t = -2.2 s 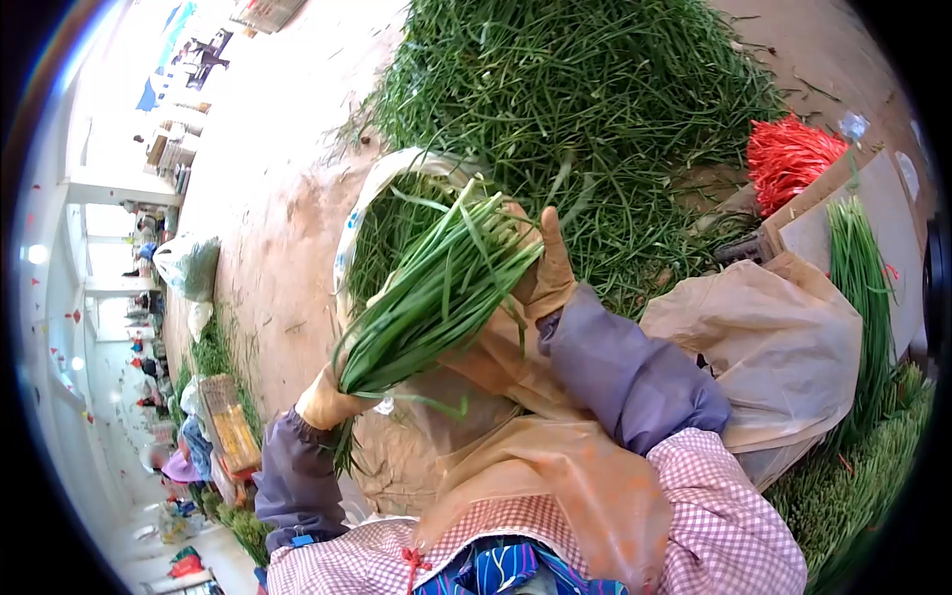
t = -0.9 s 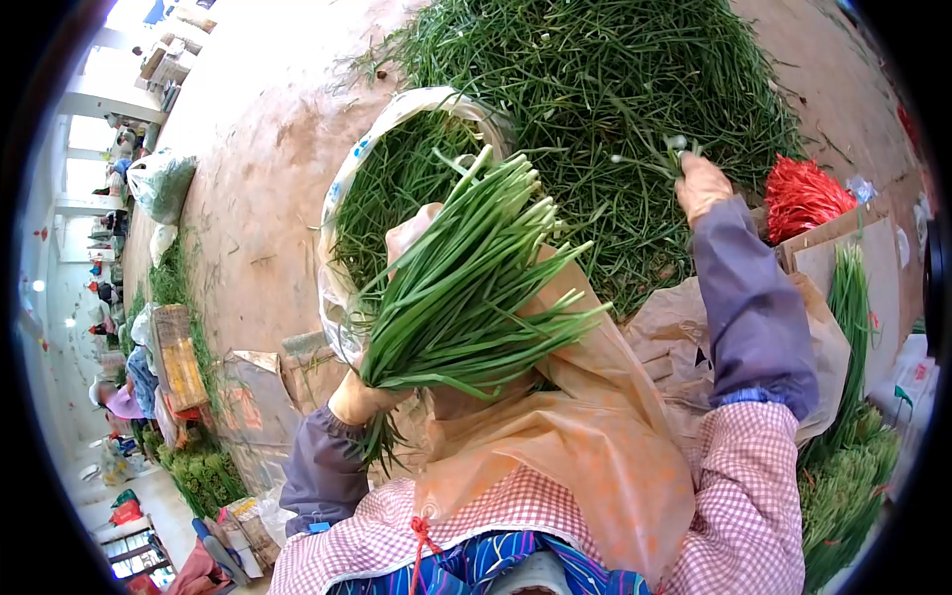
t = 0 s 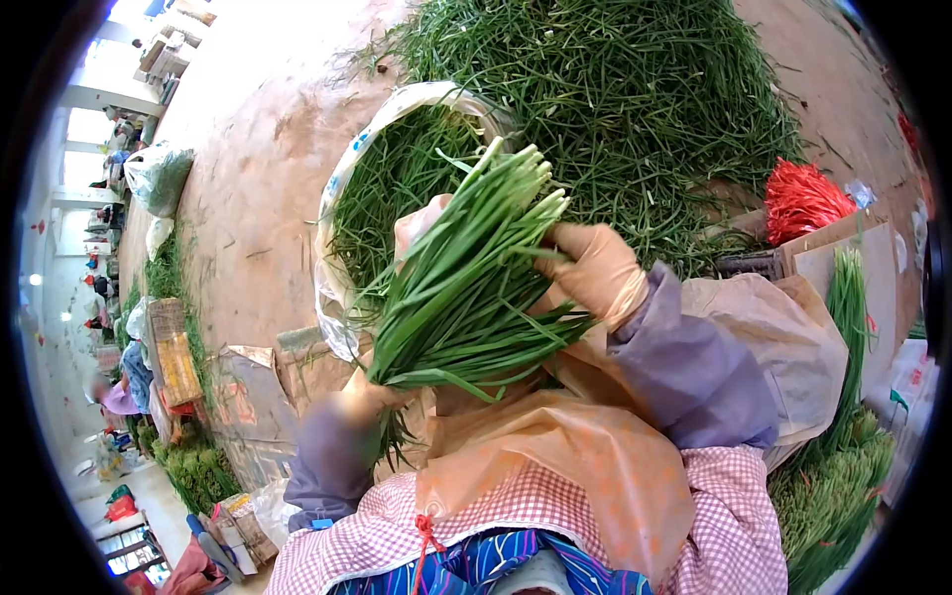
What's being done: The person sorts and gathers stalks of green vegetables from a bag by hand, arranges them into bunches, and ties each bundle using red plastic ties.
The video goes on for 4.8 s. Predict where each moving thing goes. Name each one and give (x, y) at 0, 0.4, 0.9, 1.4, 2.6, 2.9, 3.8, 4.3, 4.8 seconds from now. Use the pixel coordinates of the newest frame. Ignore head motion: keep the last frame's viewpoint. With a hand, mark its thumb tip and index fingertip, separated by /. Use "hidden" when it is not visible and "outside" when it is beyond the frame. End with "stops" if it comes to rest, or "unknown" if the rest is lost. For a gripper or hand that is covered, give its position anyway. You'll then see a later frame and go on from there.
bunch of green chives: (464, 286) (474, 296) (492, 305) (493, 323) (510, 335) (523, 346) (530, 364) (526, 370) (510, 386)
left hand: (420, 372)/(426, 347) (430, 381)/(427, 343) (421, 394)/(414, 324) (409, 396)/(422, 328) (428, 406)/(434, 331) (431, 407)/(447, 348) (433, 409)/(478, 370) (436, 401)/(490, 369) (435, 405)/(500, 368)
right hand: (538, 253)/(538, 243) (536, 233)/(537, 215) (628, 194)/(632, 181) (528, 261)/(522, 237) (644, 199)/(627, 202) (702, 194)/(708, 178) (629, 215)/(629, 205) (606, 239)/(604, 239) (502, 323)/(503, 321)

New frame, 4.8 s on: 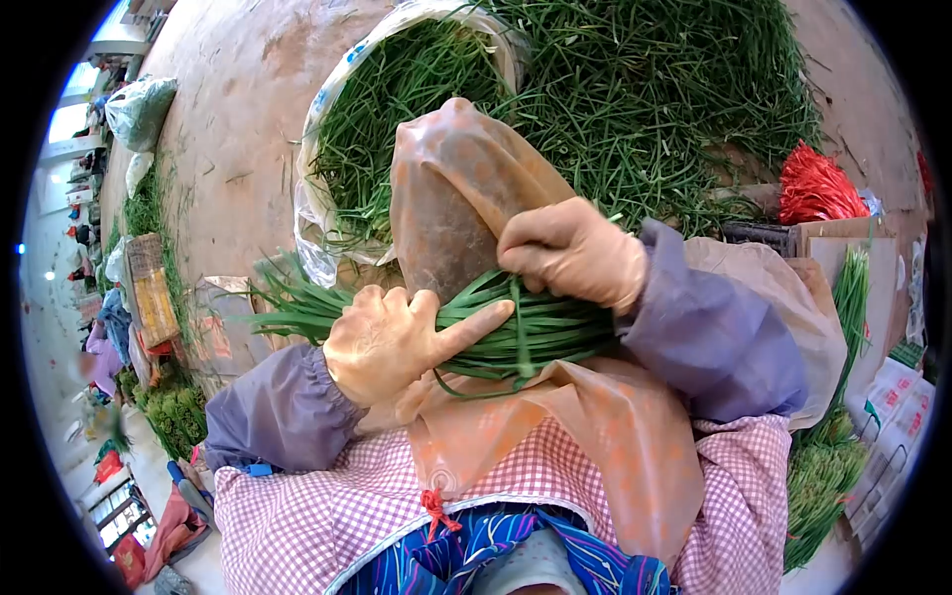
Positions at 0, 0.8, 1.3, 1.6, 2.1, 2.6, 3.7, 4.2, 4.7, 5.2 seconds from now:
bunch of green chives: (513, 327) (501, 235) (486, 229) (478, 223) (470, 229) (468, 225) (479, 230) (466, 239) (479, 242) (470, 232)
left hand: (423, 345)/(505, 305) (387, 316)/(407, 245) (408, 344)/(425, 283) (406, 345)/(424, 295) (398, 345)/(435, 310) (417, 345)/(426, 342) (426, 347)/(426, 341) (424, 347)/(426, 341) (422, 354)/(426, 349) (418, 355)/(431, 344)
right hand: (511, 252)/(512, 250) (623, 168)/(572, 186) (602, 203)/(577, 181) (683, 134)/(664, 137) (761, 83)/(738, 91) (645, 208)/(651, 169) (571, 203)/(554, 222) (696, 168)/(683, 189) (638, 170)/(635, 167) (550, 189)/(538, 169)

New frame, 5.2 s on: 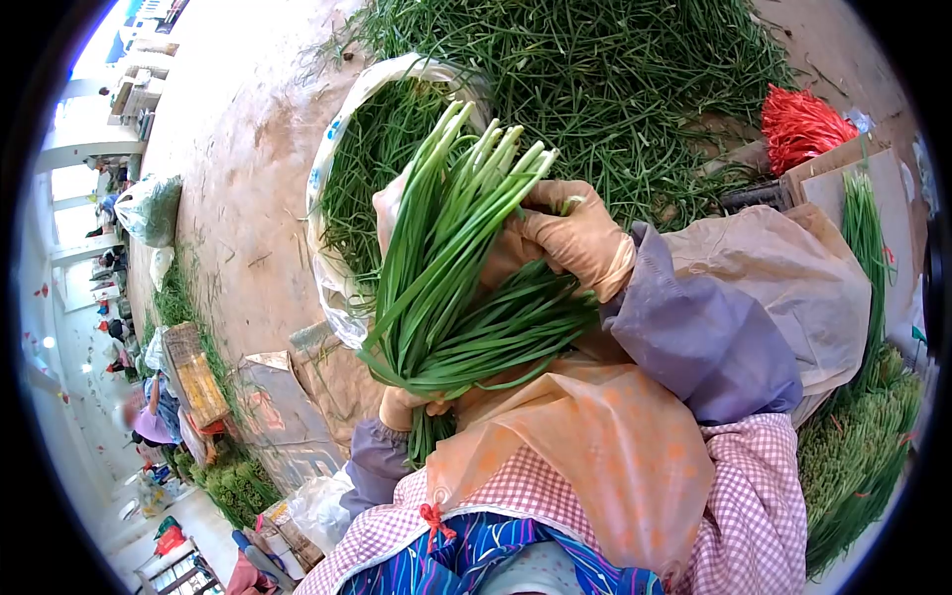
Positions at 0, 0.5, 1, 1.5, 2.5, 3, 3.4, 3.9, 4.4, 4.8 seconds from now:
bunch of green chives: (454, 275) (468, 275) (463, 277) (450, 257) (429, 183) (444, 206) (487, 228) (545, 307) (555, 318) (599, 320)
left hand: (437, 394)/(449, 382) (448, 392)/(451, 366) (440, 385)/(441, 385) (419, 348)/(422, 357) (418, 325)/(393, 257) (421, 321)/(390, 255) (408, 340)/(398, 255) (433, 438)/(456, 372) (385, 140)/(367, 76) (600, 322)/(621, 260)
right hand: (505, 220)/(493, 204) (646, 127)/(644, 125) (614, 128)/(618, 121) (638, 262)/(630, 282) (378, 326)/(366, 295) (743, 140)/(731, 130) (558, 190)/(517, 211) (602, 165)/(520, 173) (624, 174)/(540, 202) (623, 166)/(586, 178)

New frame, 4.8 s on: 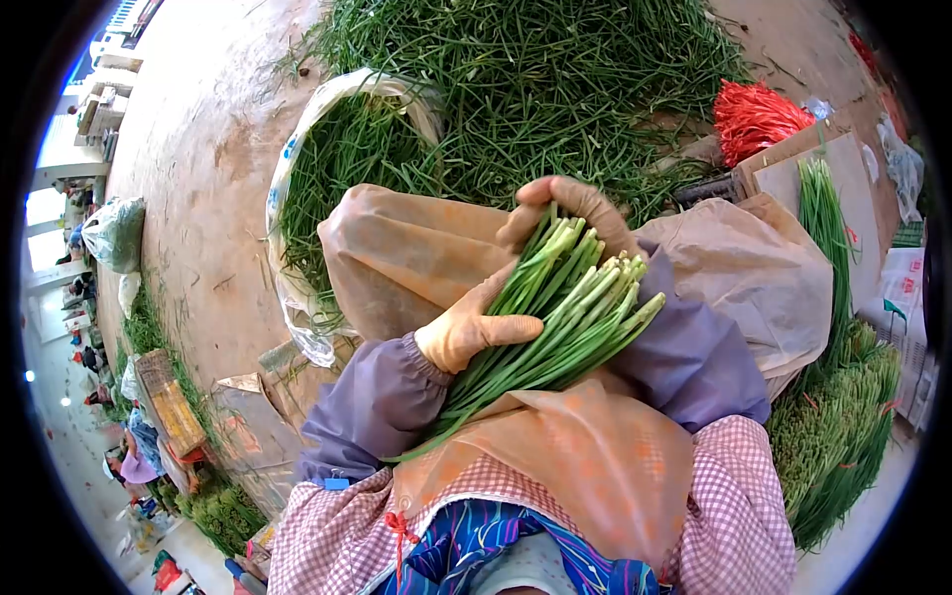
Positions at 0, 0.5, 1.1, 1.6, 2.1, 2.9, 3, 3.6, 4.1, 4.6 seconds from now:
bunch of green chives: (547, 324) (527, 318) (522, 294) (519, 295) (509, 300) (493, 281) (521, 259) (923, 312) (823, 229) hidden
left hand: (546, 327)/(567, 265) (507, 302)/(531, 264) (537, 329)/(533, 243) (518, 321)/(521, 237) (498, 321)/(519, 248) (538, 326)/(525, 269) (562, 315)/(545, 237) (701, 347)/(712, 299) (337, 257)/(345, 245) (431, 323)/(447, 330)
right hand: (563, 174)/(528, 188) (670, 235)/(624, 197) (568, 182)/(564, 150) (608, 124)/(592, 135) (657, 244)/(574, 217) (474, 207)/(480, 138) (516, 173)/(513, 99) unknown

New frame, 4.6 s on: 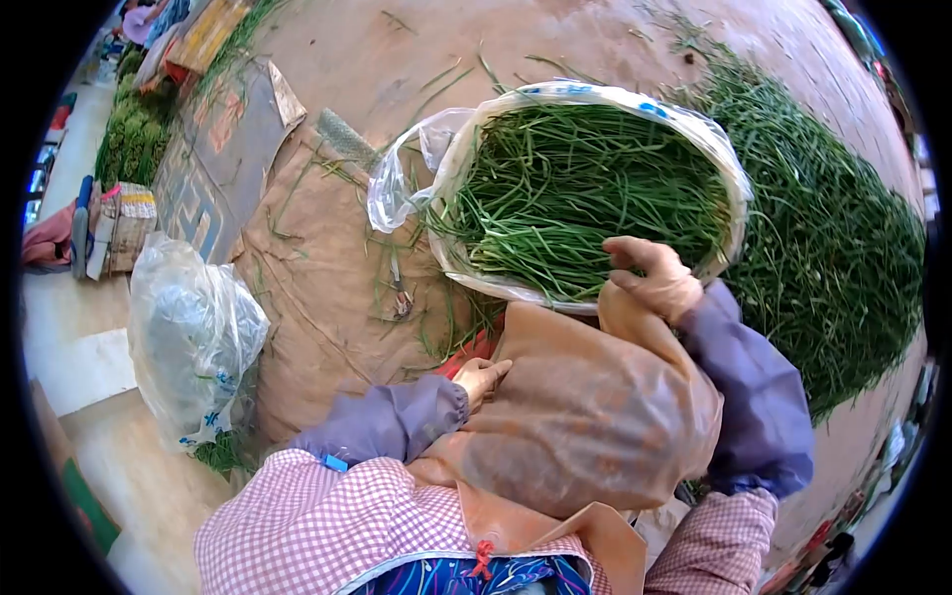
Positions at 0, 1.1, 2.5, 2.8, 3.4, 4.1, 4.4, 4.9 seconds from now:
bunch of green chives: (558, 250) (570, 203) (757, 331) (842, 410) (693, 563) (694, 580) (700, 584) (740, 517)
left hand: (509, 360)/(503, 371) (500, 364)/(502, 363) (591, 308)/(604, 276) (630, 265)/(635, 248) (726, 536)/(731, 487) (603, 593)/(625, 559) outside/(633, 563) (633, 543)/(670, 500)
right hand: (623, 288)/(617, 250) (571, 239)/(578, 204) (842, 353)/(845, 339) (876, 437)/(881, 436) (802, 487)/(804, 470) (780, 507)/(785, 484) (774, 518)/(783, 496) (725, 512)/(724, 480)

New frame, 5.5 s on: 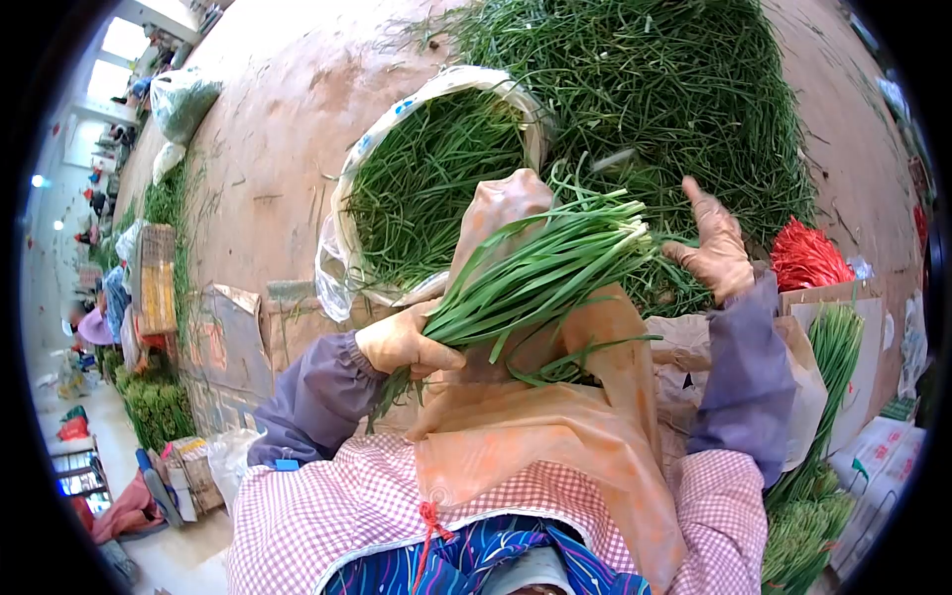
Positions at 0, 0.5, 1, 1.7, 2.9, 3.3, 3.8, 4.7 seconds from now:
bunch of green chives: (535, 275) (504, 304) (543, 296) (540, 320) (560, 327) (555, 333) (556, 337) (549, 324)
left hand: (458, 366)/(488, 313) (455, 375)/(482, 303) (457, 362)/(481, 300) (455, 370)/(491, 306) (441, 371)/(493, 314) (443, 374)/(495, 318) (448, 377)/(498, 321) (448, 327)/(495, 276)
right hand: (671, 235)/(690, 174) (540, 293)/(544, 265) (709, 187)/(707, 184) (618, 246)/(605, 230) (685, 226)/(672, 233) (696, 221)/(694, 219) (663, 237)/(660, 231) (606, 299)/(588, 289)

